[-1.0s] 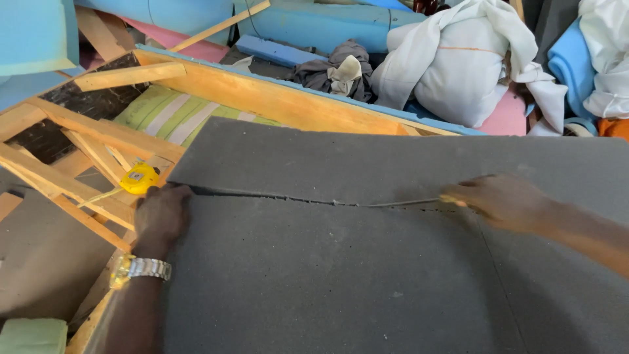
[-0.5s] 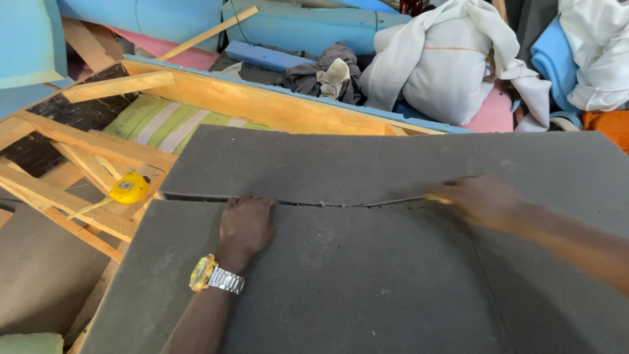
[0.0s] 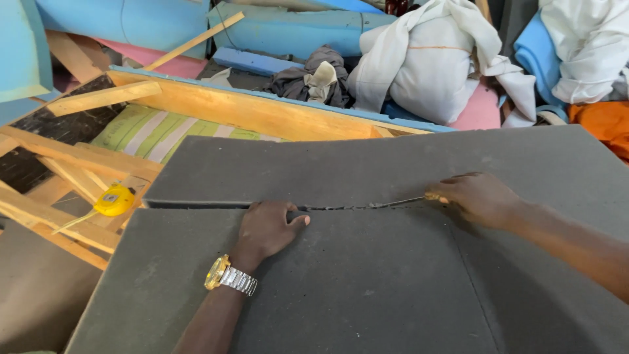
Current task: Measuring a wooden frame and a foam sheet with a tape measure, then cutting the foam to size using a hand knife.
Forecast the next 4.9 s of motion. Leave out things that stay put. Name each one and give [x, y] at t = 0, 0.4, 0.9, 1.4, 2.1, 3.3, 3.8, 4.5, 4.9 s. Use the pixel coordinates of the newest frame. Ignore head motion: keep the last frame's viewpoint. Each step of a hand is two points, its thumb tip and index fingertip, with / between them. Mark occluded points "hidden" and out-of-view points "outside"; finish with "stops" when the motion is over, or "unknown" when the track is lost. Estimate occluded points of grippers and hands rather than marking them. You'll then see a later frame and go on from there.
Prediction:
long-bladed hand knife: [413, 200] [366, 190] [371, 196] [380, 198] [423, 194] [527, 177] [550, 174] [597, 226] [605, 227]
dark grey foam sheet: [354, 246] [356, 240] [354, 243] [355, 245] [357, 242] [359, 246] [372, 243] [411, 261] [408, 265]
left hand: [307, 218]/[296, 211] [311, 220]/[293, 200] [310, 220]/[291, 181] [310, 222]/[296, 181] [310, 220]/[299, 178] [313, 226]/[305, 185] [320, 215]/[298, 224] [459, 216]/[414, 214] [459, 215]/[414, 209]
right hand: [462, 201]/[427, 187] [414, 186]/[385, 175] [415, 196]/[384, 187] [421, 199]/[388, 190] [466, 190]/[428, 183] [611, 163]/[550, 157] outside/[618, 147] outside outside

